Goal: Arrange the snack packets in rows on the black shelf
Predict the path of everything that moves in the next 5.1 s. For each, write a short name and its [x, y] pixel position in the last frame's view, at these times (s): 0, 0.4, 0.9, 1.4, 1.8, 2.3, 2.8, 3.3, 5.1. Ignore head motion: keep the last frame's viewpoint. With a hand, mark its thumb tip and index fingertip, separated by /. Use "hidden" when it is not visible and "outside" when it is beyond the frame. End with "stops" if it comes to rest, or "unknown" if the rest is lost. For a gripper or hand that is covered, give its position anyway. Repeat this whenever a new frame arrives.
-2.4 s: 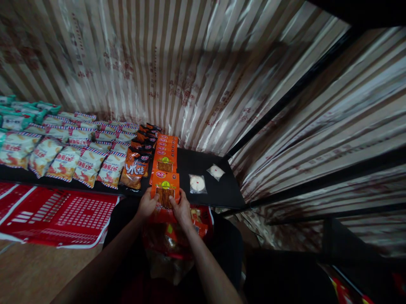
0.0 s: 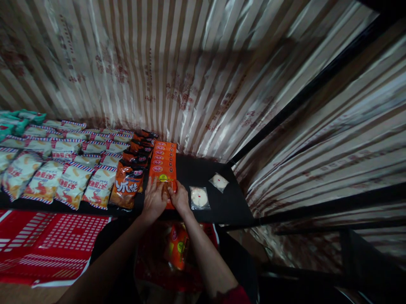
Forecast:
left hand: [163, 192]/[163, 183] [166, 180]/[164, 170] [167, 180]/[164, 169] [167, 179]/[164, 169] [166, 179]/[163, 168] [166, 179]/[163, 169] [167, 179]/[166, 171] [168, 180]/[169, 173] outside
right hand: [171, 188]/[176, 180] [171, 188]/[176, 180] [172, 189]/[176, 181] [171, 188]/[175, 180] [171, 187]/[174, 179] [170, 187]/[172, 178] [170, 185]/[172, 178] [172, 188]/[174, 178] outside

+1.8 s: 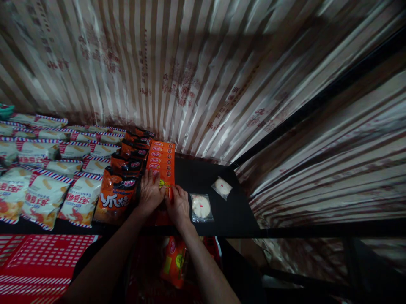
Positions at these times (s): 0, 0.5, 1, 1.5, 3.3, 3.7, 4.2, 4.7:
orange snack stick packet: [161, 202] [161, 201] [161, 201] [159, 199] [151, 204] stops
left hand: [163, 186]/[159, 173] [162, 186]/[159, 173] [163, 187]/[163, 177] [165, 188]/[167, 179] outside outside outside outside
right hand: [168, 196]/[171, 186] [167, 195]/[170, 184] [167, 194]/[170, 184] [170, 198]/[172, 186] outside outside outside outside

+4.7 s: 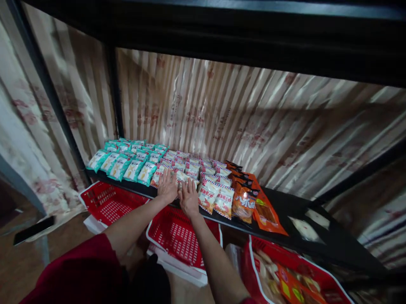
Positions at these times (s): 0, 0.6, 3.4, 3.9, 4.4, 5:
left hand: [177, 187]/[176, 175] [169, 183]/[169, 174] [165, 183]/[165, 172] stops
right hand: [182, 192]/[183, 182] [170, 182]/[172, 175] [172, 184]/[171, 179] unknown

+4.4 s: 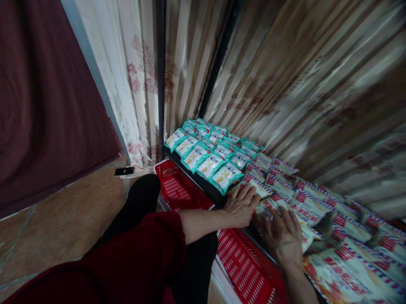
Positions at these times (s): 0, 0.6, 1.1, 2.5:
left hand: [253, 211]/[259, 197] [253, 212]/[258, 196] [261, 219]/[267, 203] outside

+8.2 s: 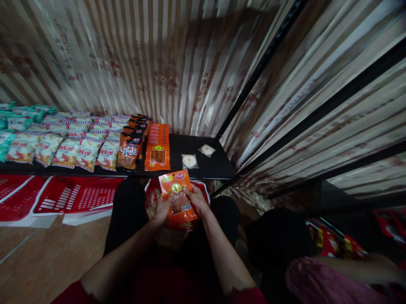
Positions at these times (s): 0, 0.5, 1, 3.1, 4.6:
orange snack stick packet: [178, 198] [174, 194] [174, 181] [174, 164] [166, 177]
right hand: [182, 188]/[182, 185] [179, 193]/[177, 190] [177, 184]/[174, 181] [178, 184]/[175, 169] [174, 174]/[176, 175]

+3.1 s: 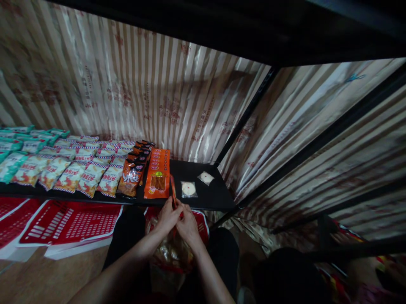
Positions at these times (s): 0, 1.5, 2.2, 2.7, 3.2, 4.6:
orange snack stick packet: [173, 194] [164, 207] [158, 200] [159, 192] [159, 188] [159, 187]
right hand: [176, 216]/[173, 199] [172, 204]/[174, 205] [169, 196]/[168, 197] [168, 189]/[168, 185] [168, 184]/[169, 180] [167, 184]/[170, 179]

